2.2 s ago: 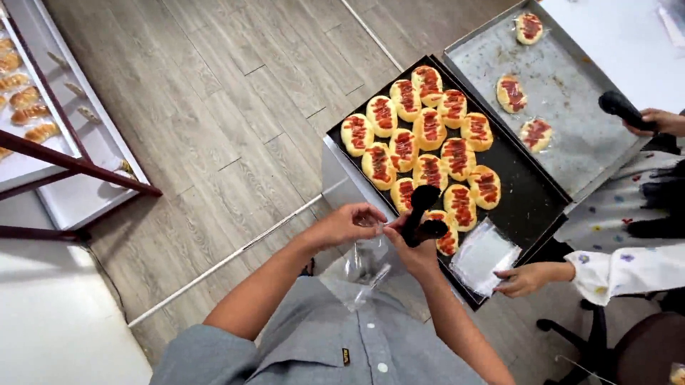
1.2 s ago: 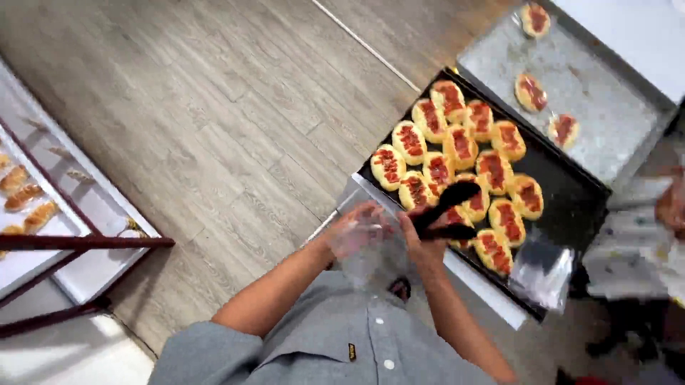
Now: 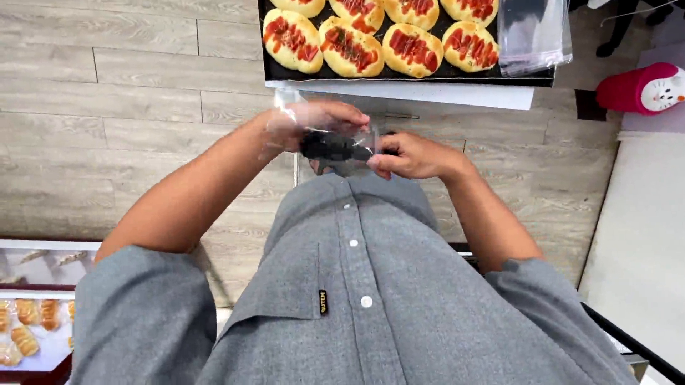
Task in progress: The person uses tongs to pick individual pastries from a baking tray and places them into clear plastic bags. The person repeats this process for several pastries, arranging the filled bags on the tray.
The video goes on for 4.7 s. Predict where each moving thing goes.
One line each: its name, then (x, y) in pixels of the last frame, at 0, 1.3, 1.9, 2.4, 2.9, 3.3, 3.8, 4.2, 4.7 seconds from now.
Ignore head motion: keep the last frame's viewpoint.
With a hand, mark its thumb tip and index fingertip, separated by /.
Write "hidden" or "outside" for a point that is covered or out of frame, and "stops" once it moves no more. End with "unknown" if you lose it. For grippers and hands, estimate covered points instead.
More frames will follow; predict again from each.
black tongs: (345, 148) (375, 128) (546, 68) (562, 70) (539, 56) (532, 40) (497, 43) (507, 40) (537, 6)
clear plastic bag: (321, 130) (354, 106) (412, 79) (390, 115) (385, 121) (378, 119) (380, 129) (376, 122) (369, 108)
oval pastry with red topping: (470, 46) (470, 46) (470, 46) (470, 46) (470, 46) (470, 46) (470, 46) (482, 35) outside
left hand: (346, 128)/(365, 126) (334, 105)/(333, 74) (392, 86)/(378, 67) (372, 120)/(359, 103) (357, 122)/(354, 105) (344, 129)/(354, 116) (347, 133)/(354, 115) (343, 125)/(351, 107) (344, 115)/(339, 98)
right hand: (369, 158)/(355, 156) (398, 146)/(388, 134) (563, 78)/(553, 67) (579, 66)/(566, 83) (559, 60)/(550, 55) (549, 52)/(538, 42) (519, 46)/(507, 56) (519, 56)/(519, 33) (547, 20)/outside

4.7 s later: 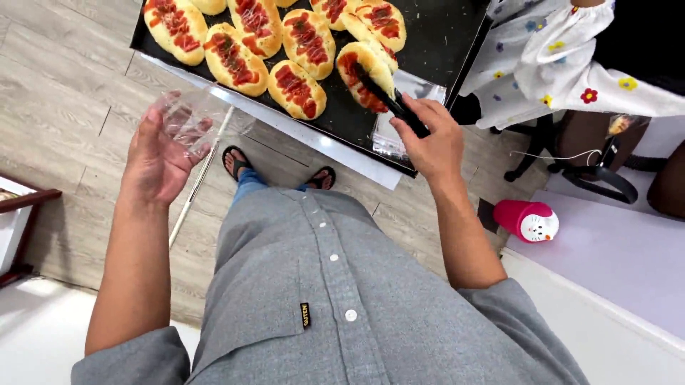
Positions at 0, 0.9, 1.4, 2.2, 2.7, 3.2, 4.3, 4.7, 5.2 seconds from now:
black tongs: (390, 101) (347, 130) (325, 114) (255, 60) (230, 43) (239, 27) outside (226, 33) (271, 45)
clear plastic bag: (203, 118) (265, 75) (257, 51) outside outside outside outside outside (235, 65)
oval pastry with red topping: (365, 76) (309, 121) (288, 96) (226, 22) (206, 4) outside outside outside (215, 54)
left hand: (154, 109)/(178, 95) (253, 64)/(253, 43) (244, 52)/(232, 6) outside outside outside outside outside (184, 45)/(196, 35)
right hand: (394, 116)/(401, 97) (364, 151)/(354, 135) (336, 137)/(328, 123) (253, 87)/(256, 72) (227, 73)/(231, 57) (237, 52)/(241, 44) (204, 37)/(224, 20) (221, 57)/(250, 57) (243, 65)/(256, 70)

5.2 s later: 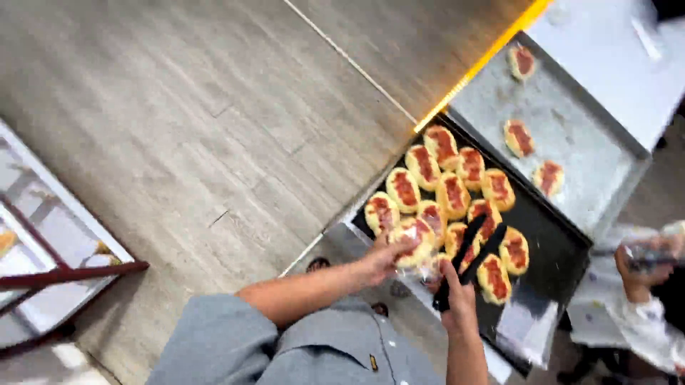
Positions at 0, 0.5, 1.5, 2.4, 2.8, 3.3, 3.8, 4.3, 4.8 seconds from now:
black tongs: (467, 257) (498, 298) outside (511, 336) (545, 347) (579, 354) (457, 277) (409, 261) (421, 267)
clear plastic bag: (414, 248) (437, 254) (536, 193) (473, 319) (487, 310) (482, 307) stops
oval pastry with red topping: (412, 243) (434, 248) (530, 190) (473, 316) (486, 311) (481, 307) stops
clear plastic bag: hidden hidden hidden hidden hidden (496, 357) (361, 293) (317, 278) (347, 275)
left hand: (418, 246)/(407, 230) (455, 258)/(437, 239) (545, 181)/(537, 178) (499, 330)/(478, 297) (490, 332)/(500, 297) (508, 340)/(502, 302) (383, 262)/(372, 270) (334, 254)/(336, 252) (339, 258)/(333, 258)
right hand: (444, 263)/(443, 264) (475, 309)/(474, 307) outside (518, 350)/(524, 351) (554, 353)/(556, 359) (528, 350)/(539, 349) (408, 281)/(416, 286) (353, 268)/(368, 268) (400, 285)/(389, 271)

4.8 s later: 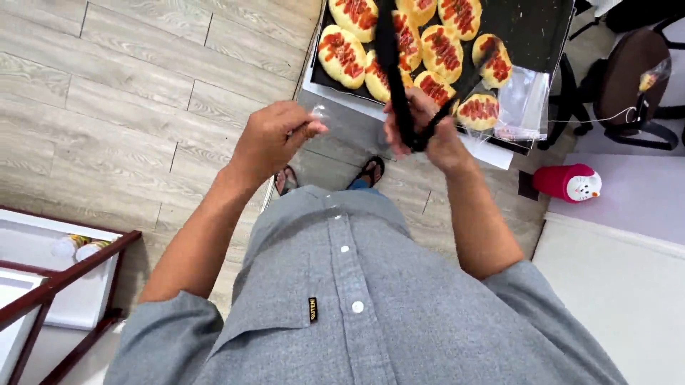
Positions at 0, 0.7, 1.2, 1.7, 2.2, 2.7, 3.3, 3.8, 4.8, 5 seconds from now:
black tongs: (423, 86) (489, 131) (485, 125) (501, 127) (549, 71) (500, 68) (440, 62) (403, 64) (392, 60) (392, 67)
clear plastic bag: (345, 137) (467, 136) (469, 130) (468, 132) (489, 117) (449, 137) (378, 125) (352, 120) (352, 138) (349, 139)
left hand: (327, 122)/(320, 126) (475, 127)/(472, 113) (489, 110)/(481, 107) (454, 112)/(475, 103) (499, 89)/(485, 91) (461, 113)/(460, 101) (359, 110)/(356, 113) (351, 94)/(358, 87) (355, 114)/(355, 111) (351, 117)/(350, 117)
right hand: (407, 118)/(387, 110) (501, 140)/(497, 124) (503, 137)/(492, 125) (519, 133)/(505, 121) (526, 113)/(518, 109) (465, 108)/(478, 103) (420, 102)/(415, 99) (372, 107)/(386, 90) (352, 116)/(371, 96) (350, 120)/(363, 100)

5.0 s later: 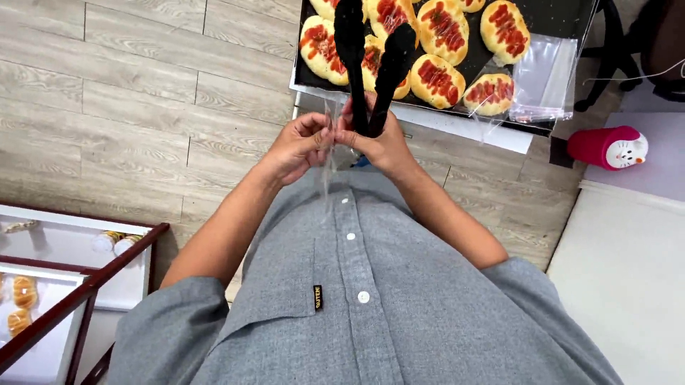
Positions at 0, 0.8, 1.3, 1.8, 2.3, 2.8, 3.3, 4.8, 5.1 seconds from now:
black tongs: (370, 70) (374, 134) (371, 114) (349, 97) (336, 107) (346, 102) (370, 107) outside (534, 23)
clear plastic bag: (332, 150) (321, 121) (314, 85) (335, 91) (327, 96) (349, 102) (368, 89) (409, 139) (410, 141)
left hand: (333, 126)/(333, 124) (319, 75)/(326, 76) (322, 62)/(330, 67) (347, 93)/(343, 100) (348, 84)/(345, 92) (330, 49)/(340, 50) (345, 38)/(349, 52) (374, 121)/(384, 128) (377, 123)/(386, 129)
right hand: (329, 132)/(342, 108) (388, 139)/(391, 162) (389, 132)/(386, 151) (369, 119)/(364, 139) (367, 128)/(356, 139) (370, 125)/(365, 124) (392, 127)/(386, 109) outside (559, 20)/(546, 21)

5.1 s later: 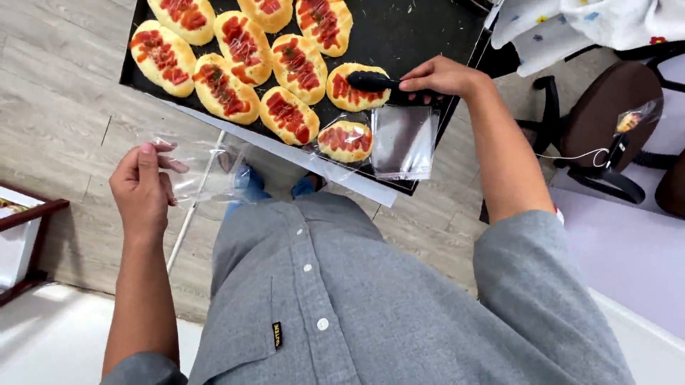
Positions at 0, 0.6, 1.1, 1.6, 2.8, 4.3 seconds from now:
black tongs: (387, 83) (332, 121) (270, 108) (227, 94) (468, 151) (344, 112)
clear plastic bag: (201, 171) (281, 106) (236, 77) (200, 20) (361, 49) (379, 95)
oval pastry with red topping: (358, 87) (300, 113) (240, 81) (206, 22) (361, 48) (379, 96)
left hand: (145, 144)/(171, 153) (230, 80)/(246, 84) (189, 47)/(204, 50) (122, 16)/outside (361, 63)/(352, 78) (240, 82)/(250, 106)
right hand: (405, 86)/(403, 84) (355, 142)/(345, 130) (291, 142)/(291, 123) (237, 125)/(245, 105) (431, 172)/(445, 181) (284, 133)/(298, 128)

